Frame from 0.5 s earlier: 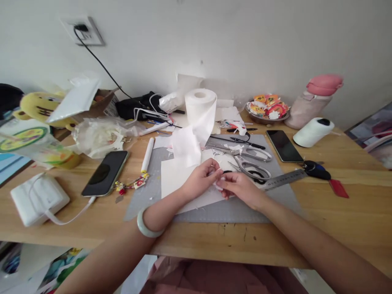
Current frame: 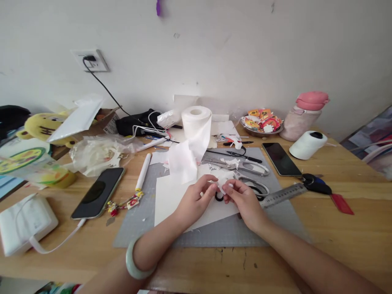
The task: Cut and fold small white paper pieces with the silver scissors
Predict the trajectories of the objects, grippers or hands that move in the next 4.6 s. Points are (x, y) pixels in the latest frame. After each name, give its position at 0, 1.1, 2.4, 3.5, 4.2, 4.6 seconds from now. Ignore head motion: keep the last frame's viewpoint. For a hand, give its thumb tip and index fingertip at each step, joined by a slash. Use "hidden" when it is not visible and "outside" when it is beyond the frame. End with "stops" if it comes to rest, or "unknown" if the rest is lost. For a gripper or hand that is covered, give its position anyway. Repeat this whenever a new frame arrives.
small white paper cutout: (221, 188) (219, 178) (225, 180) (202, 166) (222, 176) (223, 176)
left hand: (215, 187)/(219, 186) (218, 186)/(217, 174) (222, 195)/(226, 183) (206, 177)/(202, 162) (219, 190)/(222, 173) (220, 192)/(224, 173)
right hand: (222, 185)/(226, 192) (222, 189)/(225, 193) (220, 197)/(226, 201) (220, 191)/(217, 194) (222, 188)/(219, 193) (221, 188)/(220, 195)

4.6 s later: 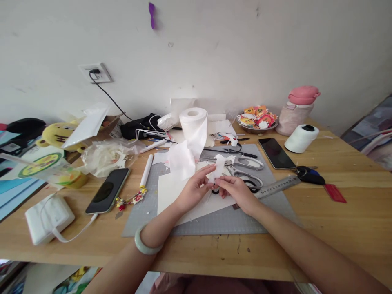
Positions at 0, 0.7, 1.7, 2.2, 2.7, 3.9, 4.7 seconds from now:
small white paper cutout: (217, 169) (221, 172) (222, 172) (221, 173) (206, 160) (217, 171) (214, 176)
left hand: (214, 184)/(217, 167) (214, 187)/(221, 172) (213, 187)/(222, 175) (213, 186)/(221, 175) (206, 176)/(205, 159) (214, 186)/(217, 178) (213, 189)/(220, 175)
right hand: (215, 180)/(215, 187) (214, 187)/(219, 191) (215, 187)/(219, 190) (215, 187)/(220, 190) (215, 182)/(217, 187) (219, 178)/(221, 183) (222, 175)/(221, 179)

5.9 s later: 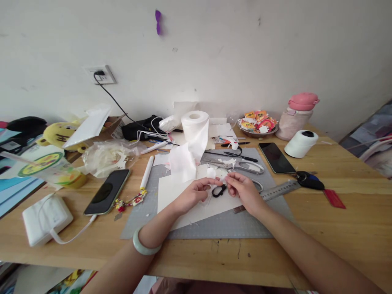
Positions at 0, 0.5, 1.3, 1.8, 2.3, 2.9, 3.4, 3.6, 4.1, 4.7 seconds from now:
small white paper cutout: (216, 176) (214, 177) (217, 181) (215, 182) (214, 182) (214, 185) (214, 185) (208, 190) (208, 188) (210, 190)
left hand: (205, 199)/(221, 186) (207, 198)/(220, 178) (216, 190)/(222, 175) (219, 189)/(222, 176) (214, 191)/(219, 173) (215, 194)/(223, 176) (215, 193)/(221, 174) (211, 188)/(216, 168) (213, 187)/(213, 166) (216, 185)/(221, 182)
right hand: (225, 176)/(227, 180) (223, 177)/(224, 181) (216, 184)/(217, 186) (217, 185)/(216, 187) (216, 184)/(218, 187) (217, 186)/(218, 190) (217, 186)/(219, 191) (218, 185)/(219, 189) (214, 182)/(213, 186) (213, 184)/(214, 190)

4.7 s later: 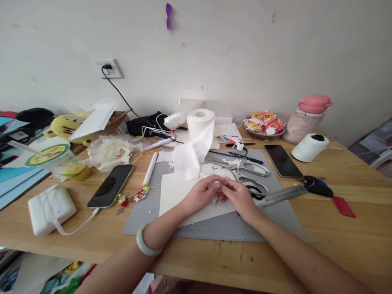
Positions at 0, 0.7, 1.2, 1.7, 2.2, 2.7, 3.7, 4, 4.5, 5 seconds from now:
left hand: (222, 185)/(226, 182) (220, 186)/(225, 175) (218, 187)/(227, 180) (217, 186)/(226, 180) (218, 184)/(222, 173) (218, 186)/(225, 177) (212, 180)/(215, 169) (214, 180)/(217, 176) (214, 180)/(218, 173) (218, 187)/(222, 173)

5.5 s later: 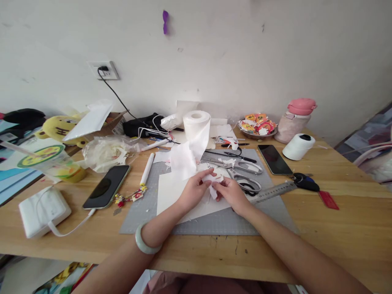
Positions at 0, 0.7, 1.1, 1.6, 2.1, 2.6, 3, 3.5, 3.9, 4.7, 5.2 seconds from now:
left hand: (211, 181)/(215, 170) (205, 173)/(209, 175) (208, 175)/(208, 170) (208, 179)/(209, 168) (210, 183)/(213, 169) (211, 183)/(213, 169) (215, 187)/(218, 174) (217, 190)/(221, 174) (215, 187)/(217, 170) stops
right hand: (212, 183)/(216, 189) (215, 180)/(217, 185) (214, 179)/(217, 183) (214, 180)/(216, 181) (215, 182)/(216, 182) (214, 183)/(214, 182) (214, 182)/(218, 191) (216, 185)/(219, 191) (215, 182)/(216, 184) (214, 181)/(218, 182) (218, 182)/(213, 183)

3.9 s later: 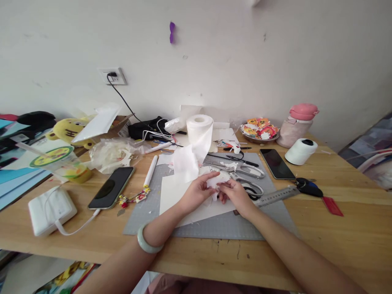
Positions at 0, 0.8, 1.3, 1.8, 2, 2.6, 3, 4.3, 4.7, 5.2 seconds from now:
left hand: (217, 190)/(220, 173) (215, 188)/(218, 171) (215, 188)/(218, 171) (216, 191)/(220, 174) (216, 191)/(221, 174) (216, 190)/(223, 173) (216, 189)/(218, 170) (217, 193)/(221, 171) (211, 185)/(212, 167) (212, 186)/(214, 168)
right hand: (217, 185)/(218, 187) (216, 184)/(220, 185) (220, 185)/(216, 186) (219, 182)/(220, 187) (221, 181)/(221, 186) (226, 177)/(225, 180) (233, 173)/(231, 178) (218, 187)/(218, 190) (221, 185)/(218, 186) (229, 184)/(234, 190)

